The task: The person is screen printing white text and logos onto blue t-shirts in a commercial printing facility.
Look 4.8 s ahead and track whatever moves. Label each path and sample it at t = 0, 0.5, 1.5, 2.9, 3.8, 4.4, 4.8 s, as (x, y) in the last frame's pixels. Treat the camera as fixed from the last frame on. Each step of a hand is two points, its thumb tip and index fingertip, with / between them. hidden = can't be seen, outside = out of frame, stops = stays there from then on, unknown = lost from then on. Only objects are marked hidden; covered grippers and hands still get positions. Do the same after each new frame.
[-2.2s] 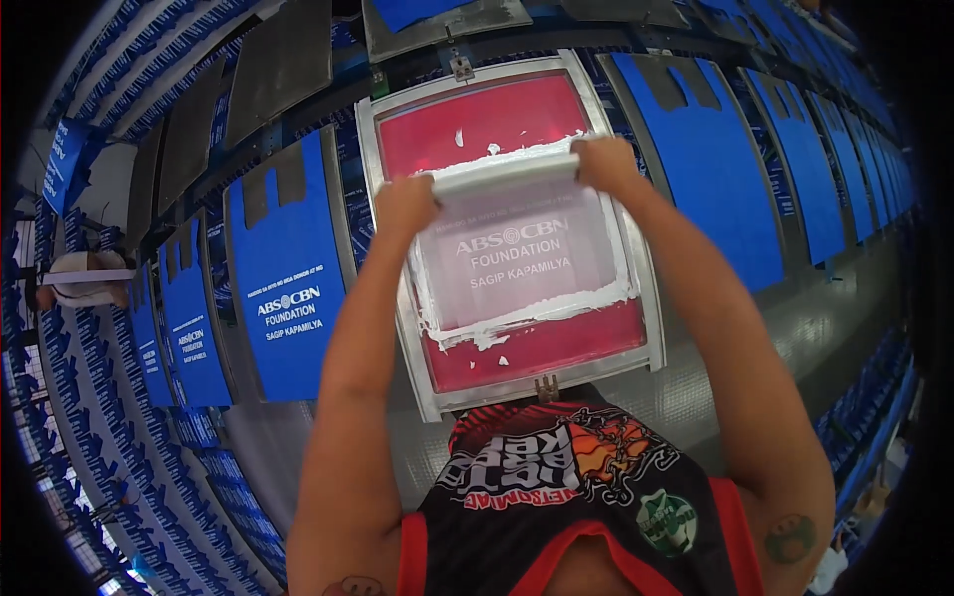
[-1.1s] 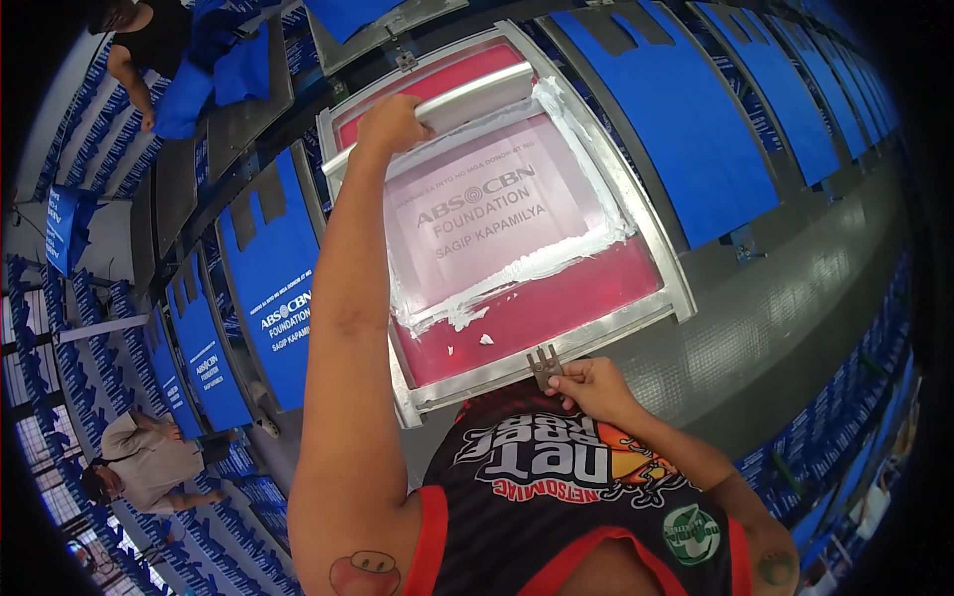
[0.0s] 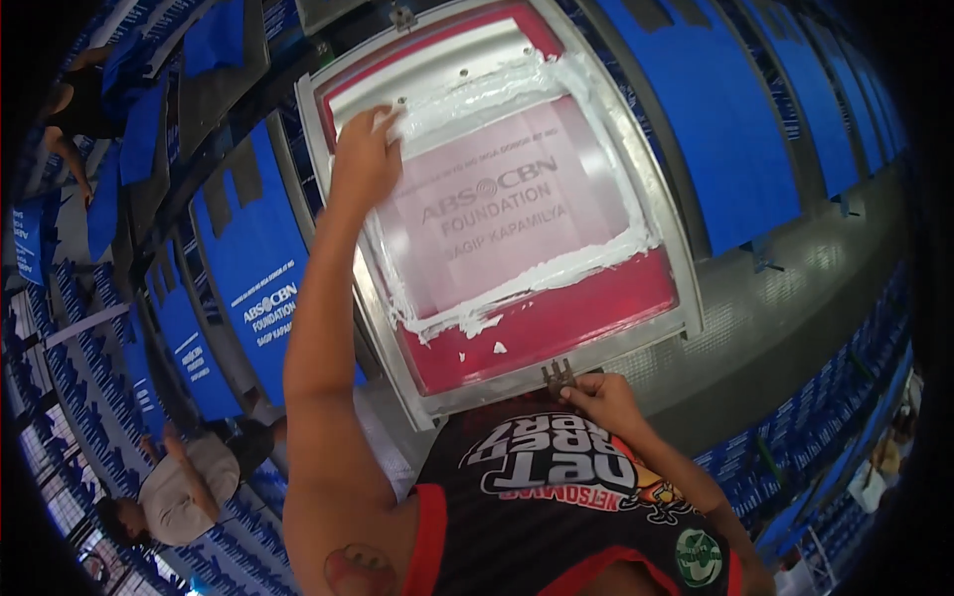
aluminum printing screen with red mesh: (492, 201) (486, 213) (487, 209) (495, 225) stops
left hand: (404, 145)/(404, 112) (430, 248)/(417, 219) (314, 274)/(321, 286) (409, 374)/(405, 363) (400, 372)/(397, 361) (392, 372)/(391, 361) (386, 372)/(387, 361)
right hand: (565, 394)/(564, 399) (566, 395)/(560, 395) (568, 395)/(563, 396) (587, 408)/(579, 407) stops

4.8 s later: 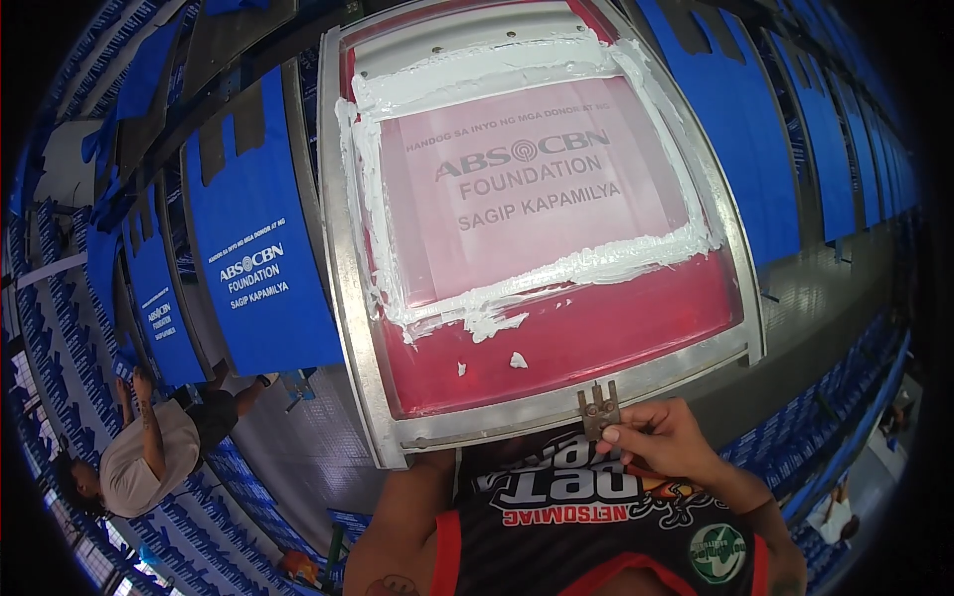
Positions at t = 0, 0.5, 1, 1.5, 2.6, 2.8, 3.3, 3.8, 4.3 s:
aluminum printing screen with red mesh: (528, 199) (528, 198) (526, 193) (510, 169) (521, 147) (520, 159) (526, 153) (523, 151) (740, 131)
metal squeegee: (471, 39) (471, 39) (471, 39) (465, 8) (551, 294) (502, 143) (480, 121) (352, 182) (649, 91)
left hand: (361, 358)/(363, 344) (352, 356)/(355, 343) (329, 354)/(334, 339) outside (539, 321)/(564, 290) (493, 161)/(508, 109) (476, 144)/(445, 110) (330, 196)/(326, 181) (667, 86)/(638, 75)

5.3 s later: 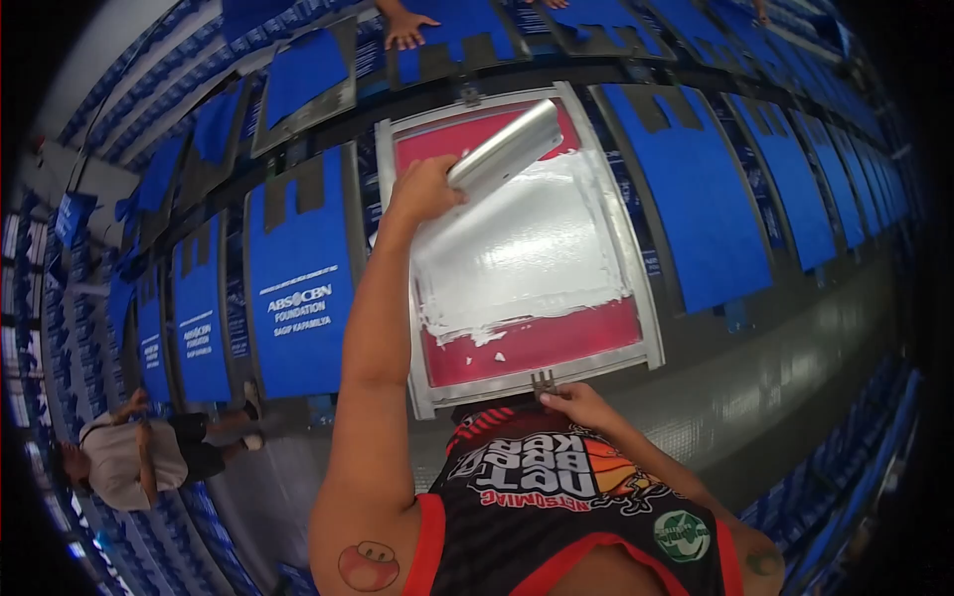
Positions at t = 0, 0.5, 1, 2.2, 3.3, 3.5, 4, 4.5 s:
metal squeegee: (477, 171) (526, 282) (539, 304) (514, 237) (494, 158) (496, 189) (516, 270) (523, 287)
left hand: (467, 198)/(462, 168) (497, 285)/(518, 264) (471, 334)/(473, 321) (440, 259)/(439, 247) (486, 173)/(483, 153) (485, 203)/(486, 182) (503, 274)/(508, 252) (501, 294)/(513, 280)
right hand: (547, 400)/(547, 399) (547, 394)/(550, 397) (611, 304)/(611, 289) (590, 224)/(587, 216) (545, 404)/(539, 404) (538, 396)/(536, 401) (540, 393)/(538, 396) (547, 399)/(556, 395)

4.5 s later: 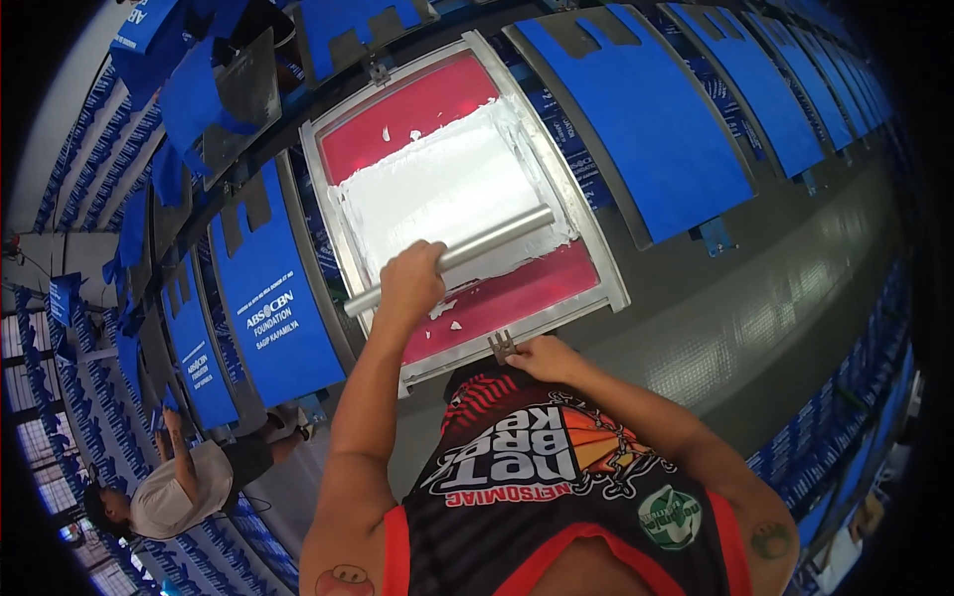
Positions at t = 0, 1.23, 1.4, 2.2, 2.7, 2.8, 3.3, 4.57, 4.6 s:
aluminum printing screen with red mesh: (452, 209) (441, 214) (441, 214) (451, 222) (456, 228) (454, 229) (451, 210) (510, 185) (531, 176)
metal squeegee: (453, 256) (418, 175) (468, 280) (392, 128) (394, 132) (396, 139) (470, 293) (378, 213) (402, 201)
left hand: (431, 270)/(441, 253) (363, 215)/(351, 205) (398, 307)/(394, 295) (396, 148)/(386, 130) (392, 149)/(384, 130) (395, 154)/(387, 134) (454, 297)/(461, 276) (356, 215)/(355, 209) (371, 202)/(369, 197)
right hand: (510, 366)/(522, 358) (493, 143)/(492, 141) (545, 232)/(538, 228) (505, 362)/(521, 368) (503, 376)/(502, 379) (505, 372)/(503, 375) (504, 359)/(505, 363) (647, 225)/(641, 242) (659, 221)/(652, 239)

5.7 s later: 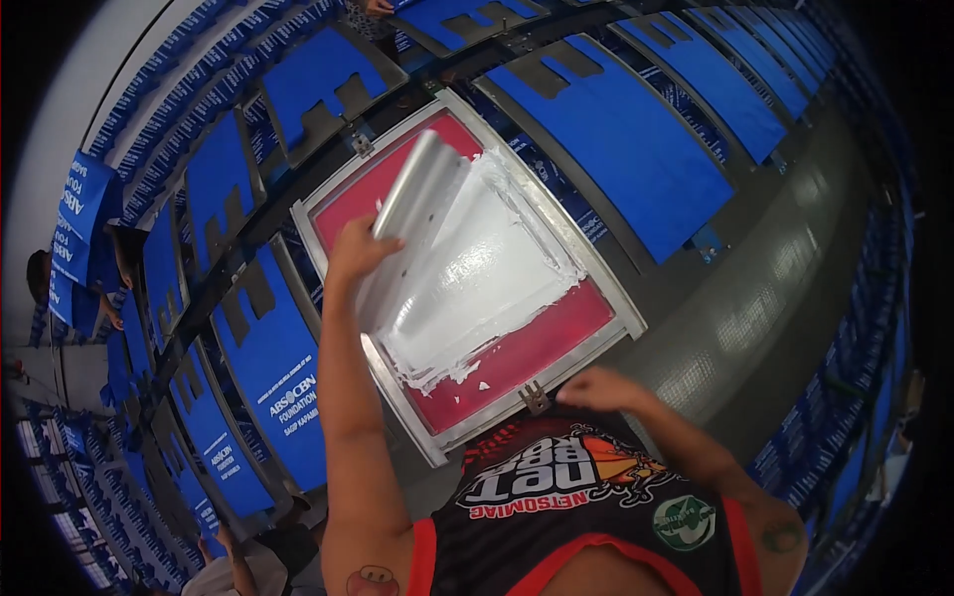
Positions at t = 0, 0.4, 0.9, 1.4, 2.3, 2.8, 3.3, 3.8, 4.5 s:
metal squeegee: (400, 231) (435, 190) (447, 257) (403, 250) (479, 334) (497, 350) (503, 337) (493, 326) (394, 201)
left hand: (398, 244)/(387, 227) (425, 209)/(420, 186) (425, 250)/(441, 245) (391, 261)/(396, 244) (461, 348)/(469, 324) (436, 383)/(435, 378) (429, 375)/(428, 366) (424, 365)/(426, 360) (402, 215)/(391, 196)
right hand: (562, 391)/(566, 382) (539, 410)/(543, 408) (539, 409)/(543, 410) (536, 407)/(538, 409) (544, 408)/(553, 400) (561, 297)/(561, 293) (563, 280)/(558, 279) (556, 272)/(549, 269) (541, 380)/(555, 377)

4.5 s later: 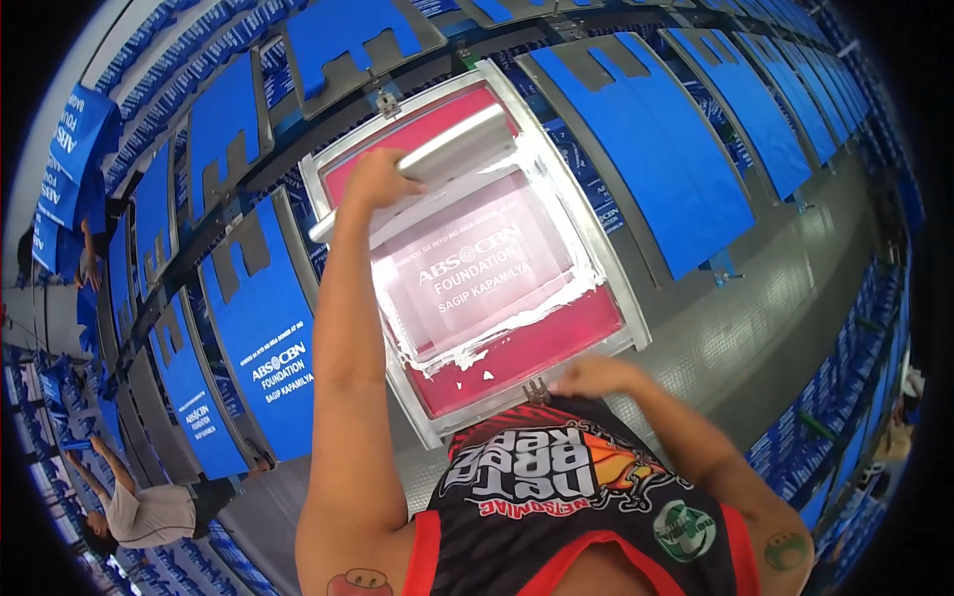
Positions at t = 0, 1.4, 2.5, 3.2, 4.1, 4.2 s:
aluminum printing screen with red mesh: (470, 256) (470, 251) (530, 210) (624, 174) (638, 169) (638, 167)
metal squeegee: (417, 170) (448, 225) (431, 241) (582, 172) (683, 187) (695, 200)
left hand: (425, 186)/(415, 164) (450, 248)/(444, 223) (418, 243)/(411, 239) (577, 165)/(562, 169) (675, 196)/(677, 179) (689, 210)/(689, 191)
right hand: (546, 379)/(557, 376) (536, 402)/(535, 402) (693, 252)/(680, 263) (745, 193)/(735, 206) (709, 293)/(708, 302) (712, 295)/(710, 298)

